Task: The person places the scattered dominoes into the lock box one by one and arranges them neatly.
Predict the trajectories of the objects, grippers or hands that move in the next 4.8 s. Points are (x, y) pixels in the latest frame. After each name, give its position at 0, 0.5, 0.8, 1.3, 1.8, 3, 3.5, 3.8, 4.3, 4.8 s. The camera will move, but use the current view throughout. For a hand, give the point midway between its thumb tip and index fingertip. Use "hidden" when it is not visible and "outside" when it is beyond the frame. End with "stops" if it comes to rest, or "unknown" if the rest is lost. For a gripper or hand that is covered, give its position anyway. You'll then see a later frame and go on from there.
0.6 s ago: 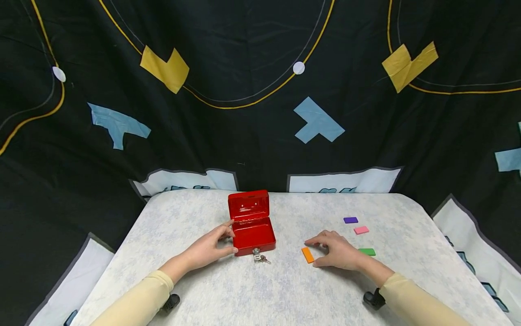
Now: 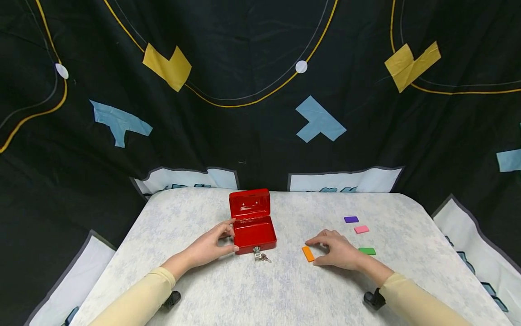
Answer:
orange domino: (308, 254) (308, 253) (308, 253) (308, 253) (308, 254) (308, 253) (296, 237) (279, 233) (258, 229) (244, 232)
right hand: (302, 252) (303, 252) (303, 252) (302, 252) (303, 253) (302, 252) (291, 237) (275, 232) (254, 229) (240, 232)

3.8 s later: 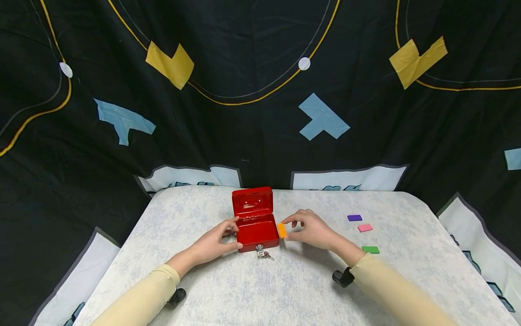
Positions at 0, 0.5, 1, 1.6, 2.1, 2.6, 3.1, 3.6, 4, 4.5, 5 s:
orange domino: (282, 231) (261, 227) (246, 230) (241, 234) stops
right hand: (277, 230) (257, 227) (243, 230) (237, 233) (237, 234) (237, 234) (246, 229) (285, 221) (331, 220) (353, 222) (349, 221)

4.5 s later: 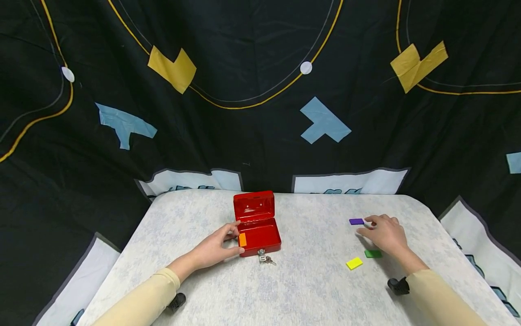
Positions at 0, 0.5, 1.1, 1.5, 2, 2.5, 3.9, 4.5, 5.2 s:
purple domino: (357, 221) (357, 221) (357, 221) (357, 220) (358, 221) (356, 222) (356, 221) (356, 221) (315, 215)
right hand: (355, 225) (351, 225) (352, 224) (352, 225) (353, 224) (351, 223) (351, 224) (351, 224) (311, 217)

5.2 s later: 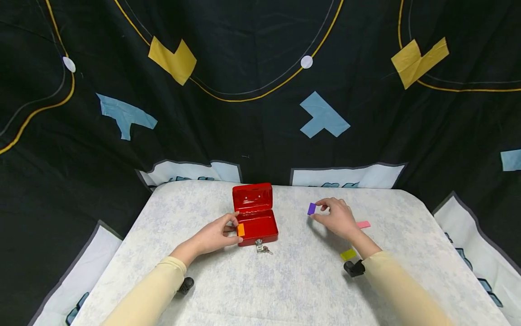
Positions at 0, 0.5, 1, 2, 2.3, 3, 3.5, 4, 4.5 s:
purple domino: (312, 208) (273, 217) (255, 225) (247, 228) stops
right hand: (308, 210) (270, 218) (252, 225) (244, 228) (244, 228) (243, 227) (257, 220) (297, 217) (335, 221)

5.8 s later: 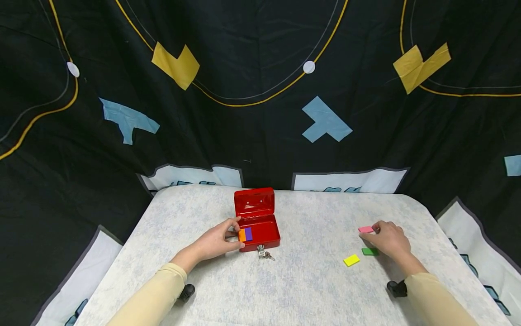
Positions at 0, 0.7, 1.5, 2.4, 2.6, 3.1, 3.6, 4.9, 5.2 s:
pink domino: (366, 230) (366, 229) (365, 230) (364, 229) (365, 229) (365, 229) (364, 228) (314, 218) (301, 219)
right hand: (361, 232) (361, 231) (361, 231) (361, 230) (360, 230) (361, 231) (359, 230) (310, 219) (297, 220)

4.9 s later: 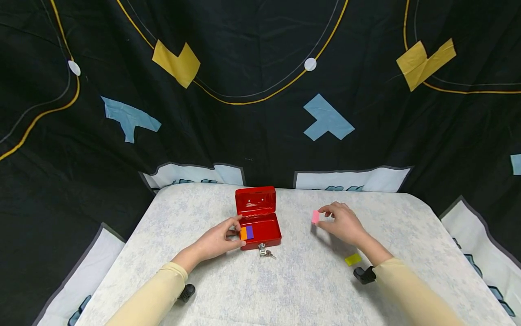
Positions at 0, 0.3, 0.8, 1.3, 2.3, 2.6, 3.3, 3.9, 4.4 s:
pink domino: (316, 216) (303, 218) (285, 220) (273, 221) (257, 230) stops
right hand: (311, 217) (299, 219) (282, 219) (269, 221) (254, 228) stops

